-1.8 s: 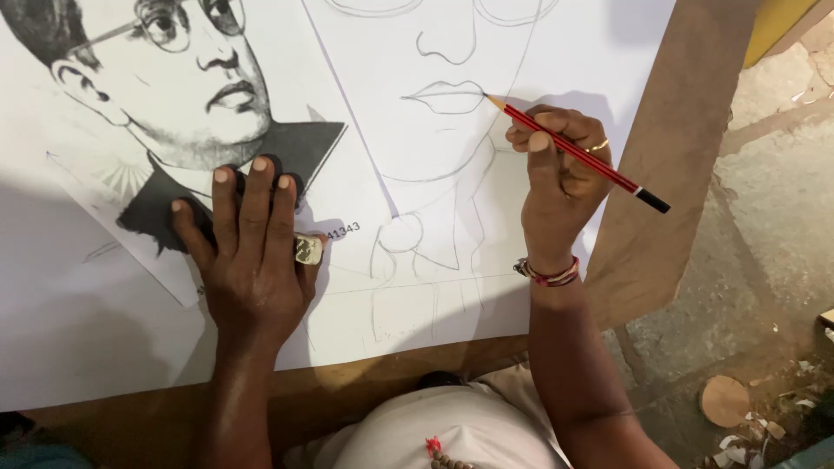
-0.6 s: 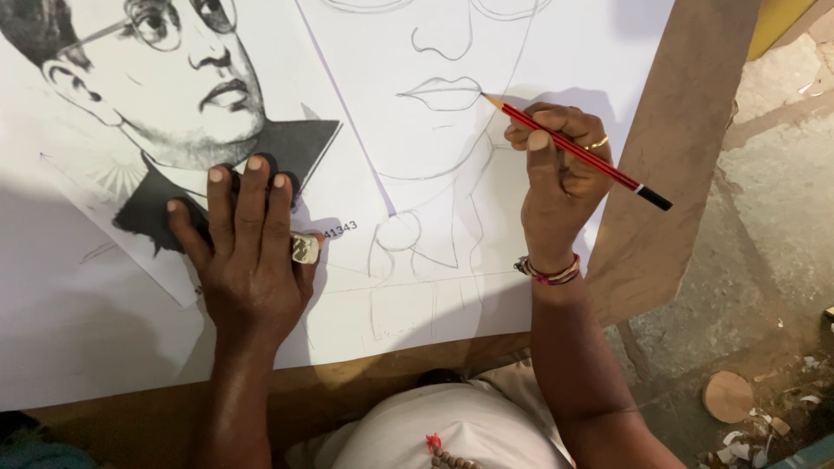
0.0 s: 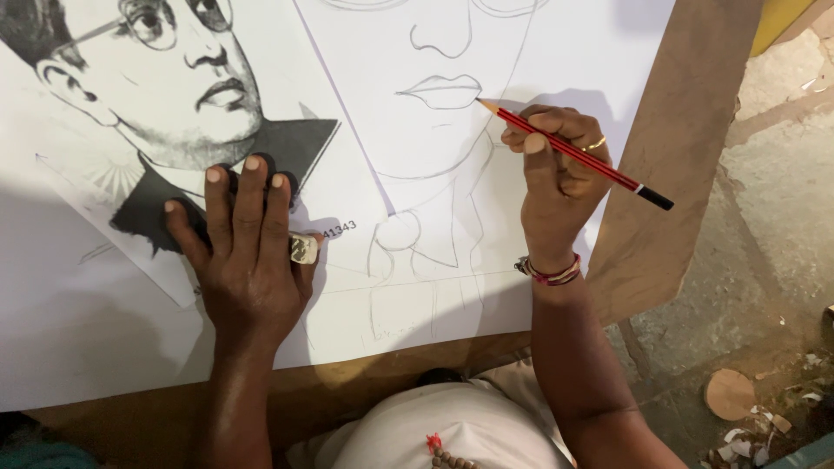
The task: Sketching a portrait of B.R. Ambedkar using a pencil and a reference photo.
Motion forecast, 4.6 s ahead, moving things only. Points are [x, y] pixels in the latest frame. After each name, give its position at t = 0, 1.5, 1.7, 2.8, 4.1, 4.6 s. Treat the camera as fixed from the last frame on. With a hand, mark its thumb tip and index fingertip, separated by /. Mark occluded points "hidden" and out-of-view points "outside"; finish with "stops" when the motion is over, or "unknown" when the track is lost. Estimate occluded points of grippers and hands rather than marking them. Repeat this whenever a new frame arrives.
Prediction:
red pencil with black end: [575, 152] [541, 159] [553, 160] [626, 204] [597, 182] [557, 140]
small worn eraser: [304, 249] [306, 249] [306, 249] [308, 246] [364, 243] [327, 254]
large white sheet with portrait sketch: [322, 139] [322, 139] [322, 139] [322, 139] [314, 124] [320, 151]
black-and-white reference portrait print: [176, 82] [176, 82] [176, 82] [176, 82] [221, 105] [205, 110]
left hand: [317, 227]/[279, 185] [317, 227]/[282, 183] [318, 227]/[282, 182] [318, 226]/[283, 180] [361, 237]/[351, 192] [326, 243]/[318, 198]
right hand: [531, 132]/[535, 124] [493, 141]/[500, 131] [507, 142]/[514, 131] [619, 174]/[634, 150] [577, 149]/[567, 120] [511, 120]/[517, 112]

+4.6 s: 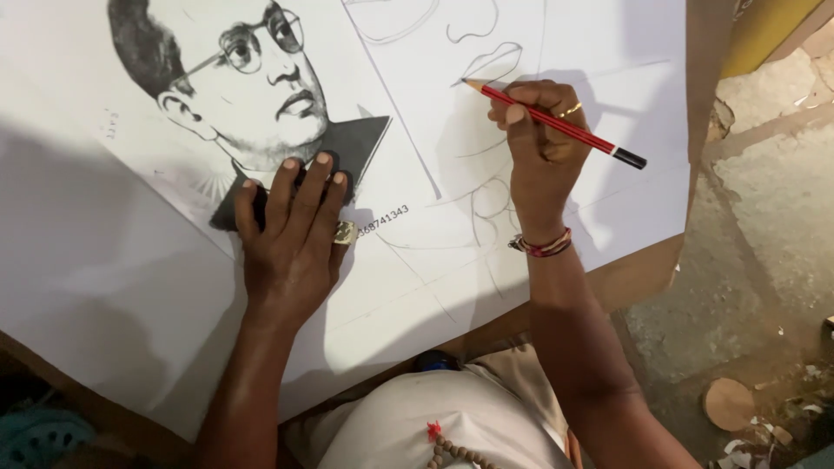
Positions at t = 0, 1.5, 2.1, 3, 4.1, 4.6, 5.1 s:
left hand: [343, 224]/[337, 180] [343, 227]/[336, 189] [344, 229]/[335, 194] [345, 232]/[336, 198] [338, 228]/[334, 194] stops
right hand: [512, 105]/[517, 98] [513, 108]/[520, 101] [535, 95]/[541, 87] [526, 98]/[531, 86] [512, 106]/[519, 97] [504, 114]/[511, 106] [504, 111]/[512, 104]

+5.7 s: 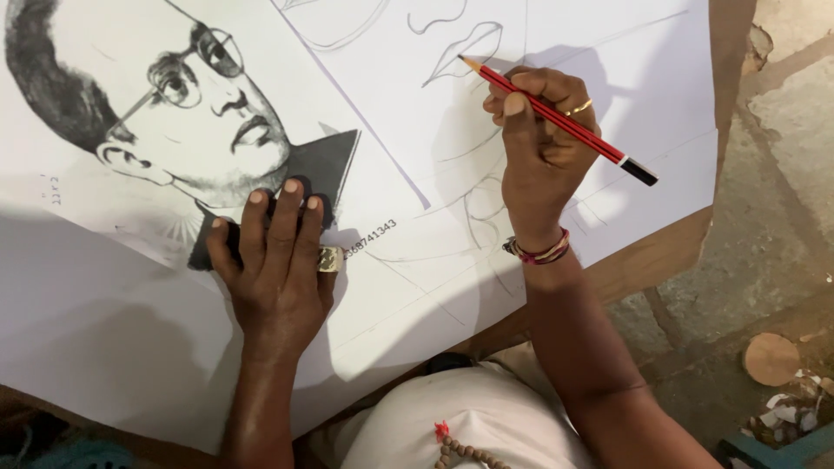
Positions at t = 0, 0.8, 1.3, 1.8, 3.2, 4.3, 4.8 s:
red pencil with black end: [556, 119] [580, 104] [593, 102] [677, 198] outside [698, 19] [632, 241]
small worn eraser: [328, 261] [326, 259] [328, 256] [332, 258] [262, 186] [262, 179] [262, 171]
large white sheet with portrait sketch: [313, 146] [313, 146] [313, 146] [312, 147] [250, 98] [253, 86] [247, 90]
black-and-white reference portrait print: [198, 117] [198, 117] [198, 117] [201, 135] [124, 54] [121, 39] [132, 39]
left hand: [327, 238]/[314, 205] [328, 238]/[311, 205] [330, 236]/[313, 203] [335, 245]/[318, 208] [265, 176]/[246, 136] [273, 176]/[249, 127] [273, 166]/[249, 117]
right hand: [515, 95]/[523, 84] [545, 77]/[551, 64] [563, 72]/[562, 58] [655, 176]/[692, 151] outside outside [606, 225]/[627, 211]

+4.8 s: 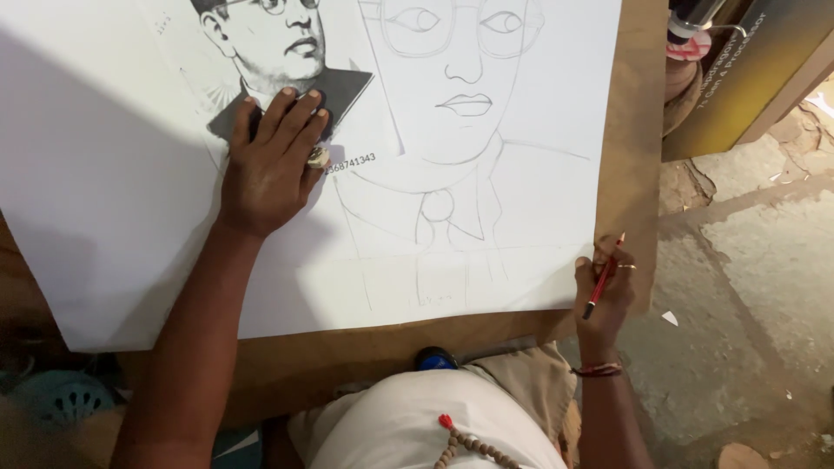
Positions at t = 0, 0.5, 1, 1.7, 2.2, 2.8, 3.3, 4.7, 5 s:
red pencil with black end: [603, 276] [598, 274] [601, 275] [617, 271] [637, 246] [637, 244] [638, 243] [549, 159] [534, 165]
small worn eraser: [318, 158] [316, 159] [320, 158] [331, 176] [350, 202] stops
large white sheet with portrait sketch: [326, 98] [325, 98] [329, 98] [342, 115] [333, 137] stops
black-and-white reference portrait print: [271, 46] [268, 47] [274, 49] [278, 66] [283, 96] [307, 100] [308, 98] [315, 91] [315, 91]
left hand: [326, 157]/[321, 116] [325, 155]/[320, 117] [329, 156]/[323, 117] [336, 171]/[328, 134] [353, 200]/[342, 161] [347, 201]/[349, 168] stops
right hand: [582, 262]/[599, 250] [579, 257]/[595, 247] [581, 258]/[597, 250] [596, 256]/[612, 252] [619, 236]/[631, 233] [619, 234]/[630, 230] [620, 232]/[631, 227] [522, 143]/[517, 142] [509, 150]/[513, 145]

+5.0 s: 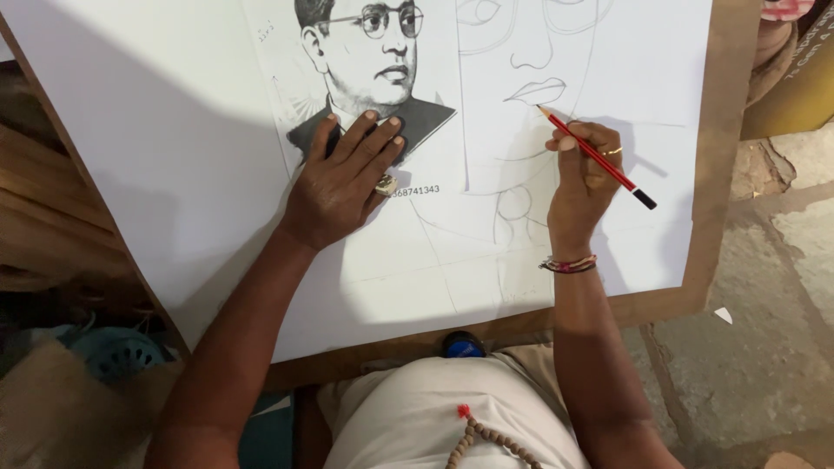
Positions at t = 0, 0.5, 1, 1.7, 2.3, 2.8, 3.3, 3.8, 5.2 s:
red pencil with black end: [596, 155] [689, 247] [638, 296] [629, 219] [567, 166] [548, 150] [545, 149] [544, 151] [563, 159]
small worn eraser: [386, 184] [385, 185] [372, 170] [359, 158] [348, 161] [348, 159] [348, 158] stops
large white sheet with portrait sketch: [384, 111] [385, 114] [380, 104] [351, 111] [359, 118] stops
black-and-white reference portrait print: [364, 61] [360, 65] [344, 53] [319, 65] [361, 115] stops
left hand: [393, 180]/[397, 144] [393, 176]/[396, 143] [378, 166]/[379, 128] [366, 150]/[355, 111] [350, 150]/[340, 120] [349, 148]/[341, 119] [351, 147]/[342, 118] [351, 148]/[342, 118] [356, 140]/[340, 109]
right hand: [568, 136]/[573, 132] [672, 224]/[696, 211] [614, 280]/[652, 262] [600, 202]/[593, 185] [537, 154]/[539, 147] [516, 142]/[520, 133] [514, 139]/[516, 132] [513, 142]/[517, 134] [533, 150]/[535, 141]

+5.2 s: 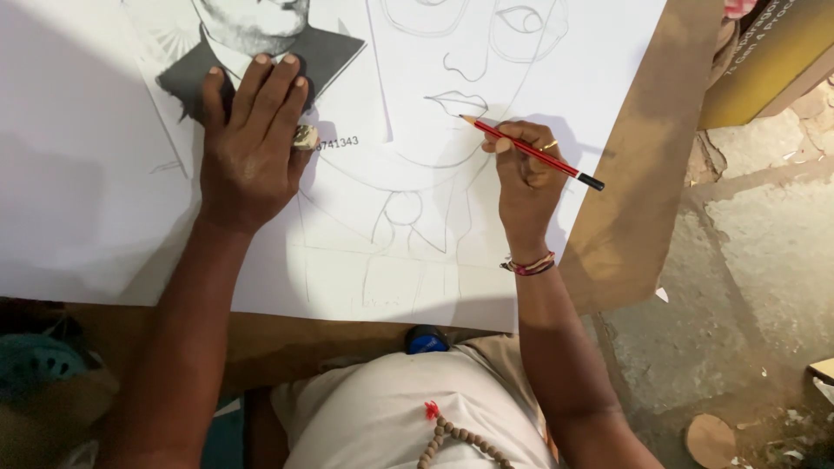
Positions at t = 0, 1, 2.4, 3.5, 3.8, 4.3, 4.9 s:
red pencil with black end: [532, 151] [520, 142] [582, 259] [572, 203] [367, 149] [414, 143] [500, 116]
small worn eraser: [305, 137] [309, 134] [311, 133] [305, 128] [318, 131] [365, 131] [458, 106]
large white sheet with portrait sketch: [319, 81] [319, 81] [328, 71] [313, 56] [320, 75] stops
black-and-white reference portrait print: [254, 29] [254, 29] outside outside [239, 10] stops
left hand: [315, 124]/[296, 88] [314, 123]/[302, 86] [318, 119]/[306, 81] [310, 118]/[295, 79] [318, 126]/[308, 79] [334, 138]/[300, 83] [331, 142]/[298, 88]
right hand: [502, 140]/[504, 131] [489, 132]/[492, 123] [561, 244]/[578, 223] [563, 161]/[579, 148] [322, 158]/[340, 121] [392, 135]/[387, 126] [460, 122]/[467, 94]

